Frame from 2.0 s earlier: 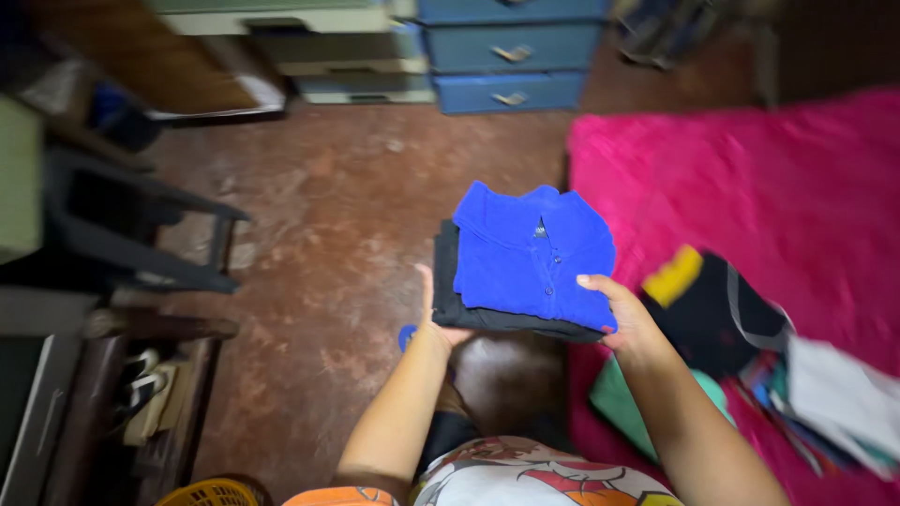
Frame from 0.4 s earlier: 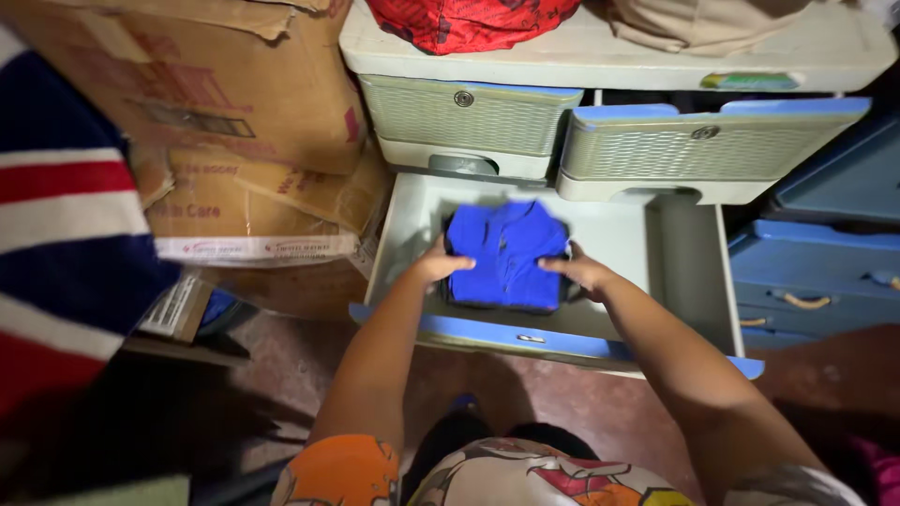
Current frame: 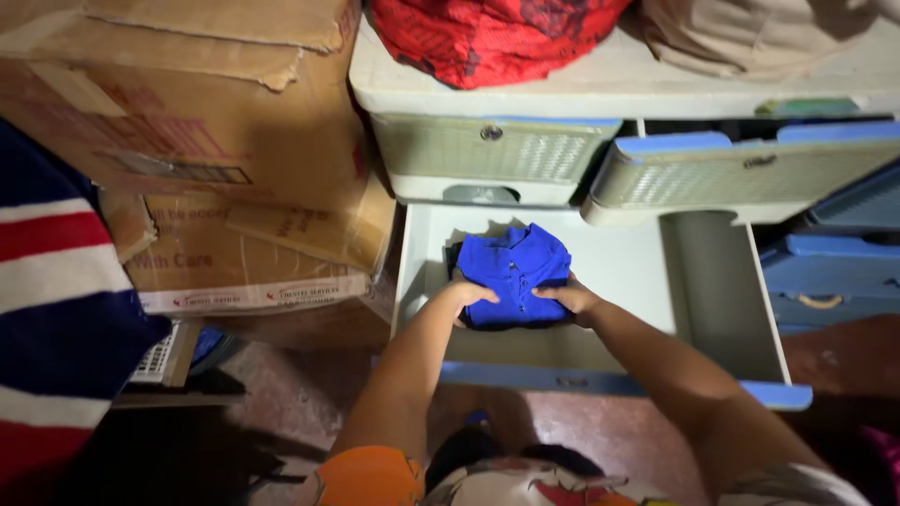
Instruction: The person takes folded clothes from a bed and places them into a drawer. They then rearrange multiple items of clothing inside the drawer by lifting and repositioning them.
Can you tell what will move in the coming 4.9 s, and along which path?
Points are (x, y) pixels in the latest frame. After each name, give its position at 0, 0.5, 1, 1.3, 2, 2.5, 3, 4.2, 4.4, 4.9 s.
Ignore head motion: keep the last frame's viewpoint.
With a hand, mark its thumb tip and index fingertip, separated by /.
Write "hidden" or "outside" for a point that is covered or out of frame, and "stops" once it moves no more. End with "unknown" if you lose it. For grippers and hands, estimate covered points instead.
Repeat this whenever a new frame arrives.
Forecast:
folded clothes stack with royal blue polo on top: (512, 277) (472, 249) (481, 200) stops
left hand: (494, 296)/(460, 276) (485, 277)/(466, 236) (592, 301)/(588, 256) (763, 446)/(782, 395) outside outside outside outside outside outside
right hand: (531, 289)/(545, 272) (494, 267)/(520, 246) (601, 309)/(630, 273) (788, 479)/(826, 471) outside outside outside outside outside outside

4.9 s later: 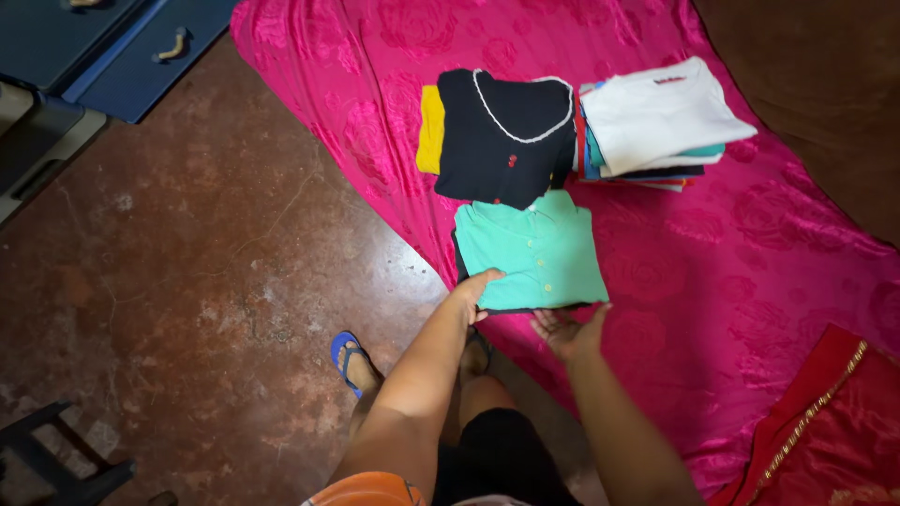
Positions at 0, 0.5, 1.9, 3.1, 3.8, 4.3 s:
folded clothes stack with mint green polo on top: (530, 254) (483, 300) outside outside outside outside
left hand: (505, 273)/(501, 282) (431, 326)/(443, 317) outside outside outside outside
right hand: (613, 301)/(562, 303) (537, 274)/(509, 282) outside outside outside outside

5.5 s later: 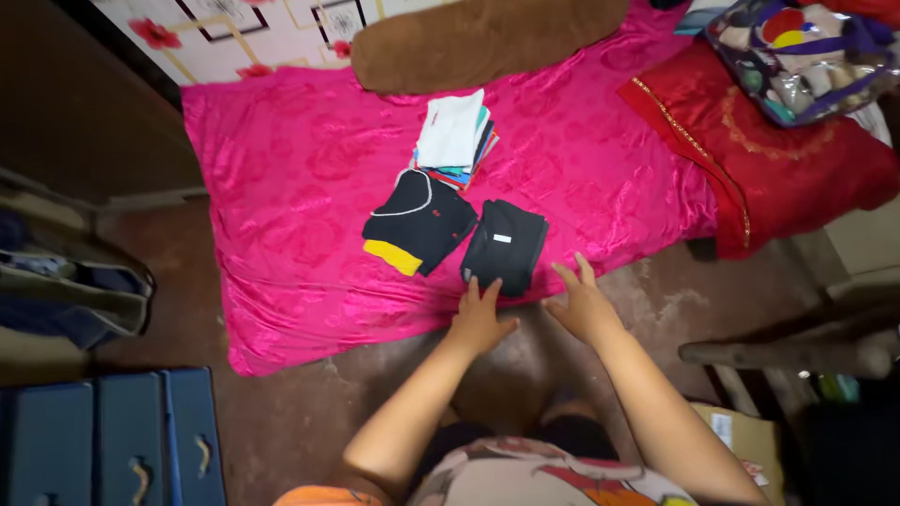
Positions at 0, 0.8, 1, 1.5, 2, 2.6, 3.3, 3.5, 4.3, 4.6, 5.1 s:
folded dark gray shirt stack with white label: (505, 246) (502, 221) (495, 225) (521, 226) (491, 310) outside outside outside outside outside outside
left hand: (514, 324)/(493, 276) (508, 244)/(479, 254) (498, 252)/(478, 271) (511, 253)/(512, 259) (492, 352)/(481, 349) outside outside outside outside outside outside
right hand: (542, 304)/(551, 261) (529, 202)/(520, 184) (517, 201)/(518, 186) (529, 204)/(527, 214) (484, 273)/(470, 275) outside outside outside outside outside outside

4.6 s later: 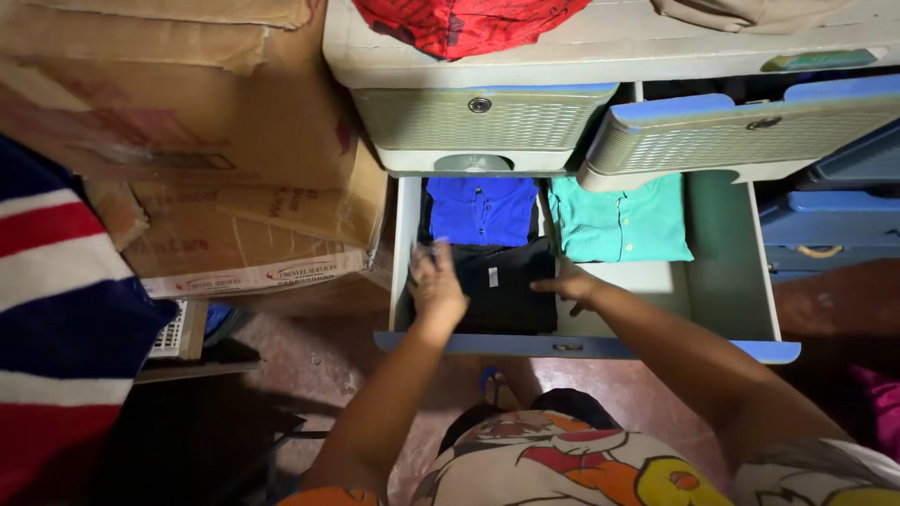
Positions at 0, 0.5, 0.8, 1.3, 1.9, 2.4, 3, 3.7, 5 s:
folded dark gray shirt stack with white label: (488, 285) (488, 285) (498, 286) (531, 231) stops
left hand: (466, 302)/(438, 248) (477, 325)/(484, 267) (526, 312)/(522, 273) (730, 434)/(747, 380) outside outside outside outside outside
right hand: (532, 292)/(550, 264) (527, 314)/(547, 261) (539, 336)/(552, 288) (753, 450)/(795, 425) outside outside outside outside outside

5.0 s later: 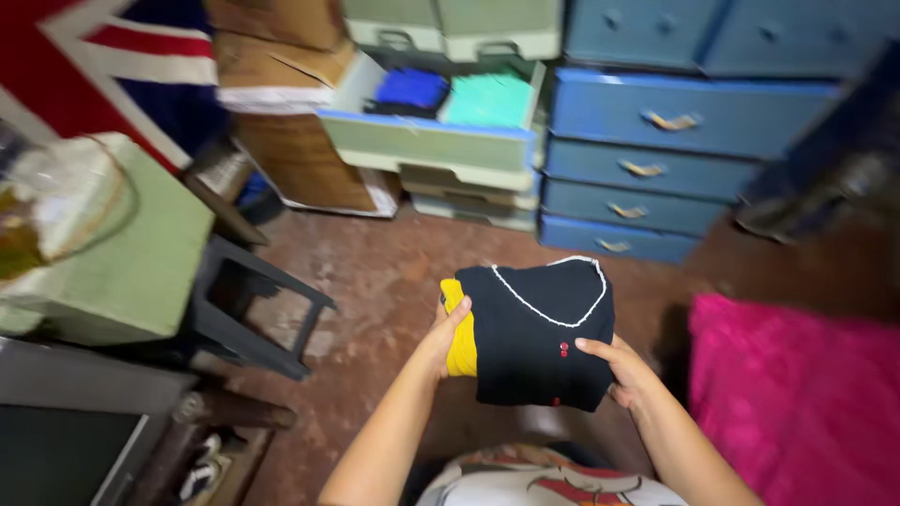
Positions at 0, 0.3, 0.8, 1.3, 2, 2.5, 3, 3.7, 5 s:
folded black white-trimmed top with yellow garment: (532, 333) (492, 265) (452, 134) (461, 141) (462, 138) (459, 140) (503, 98) stops
left hand: (469, 298)/(459, 285) (441, 240)/(399, 213) (400, 93)/(360, 83) (421, 111)/(423, 123) (438, 121)/(433, 93) (383, 99)/(391, 76) (388, 6)/(380, 11) (481, 113)/(500, 98) outside
right hand: (580, 341)/(571, 325) (518, 243)/(521, 232) (456, 79)/(472, 77) (452, 95)/(479, 93) (443, 106)/(442, 71) (419, 110)/(423, 82) outside (479, 127)/(508, 114) outside

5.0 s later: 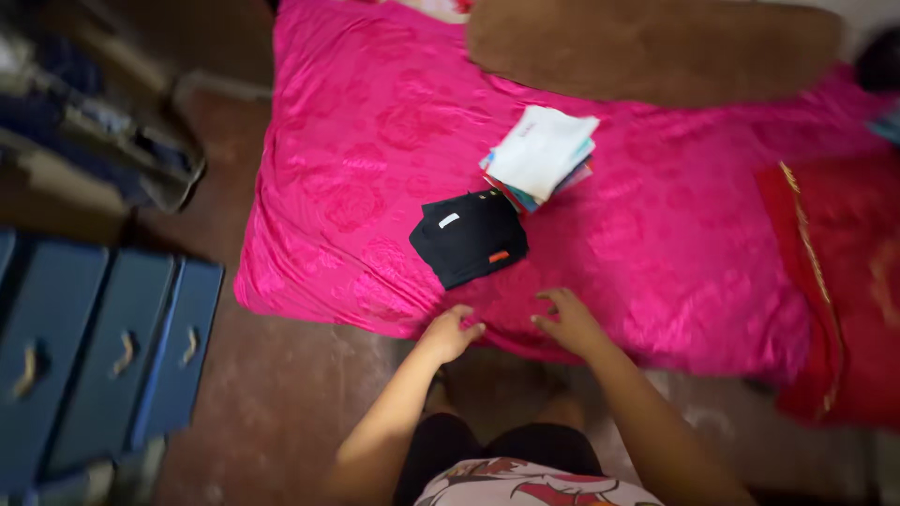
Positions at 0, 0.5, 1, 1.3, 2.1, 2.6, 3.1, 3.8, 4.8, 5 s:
folded black garment stack with orange tag: (470, 238) (475, 219) (496, 231) (503, 277) outside outside outside outside hidden hidden
left hand: (482, 324)/(468, 306) (457, 237)/(431, 246) (484, 240)/(482, 251) (492, 299)/(477, 295) outside outside outside outside outside outside
right hand: (535, 316)/(540, 292) (522, 234)/(531, 222) (522, 220)/(527, 228) (531, 260)/(524, 265) outside outside outside outside outside outside

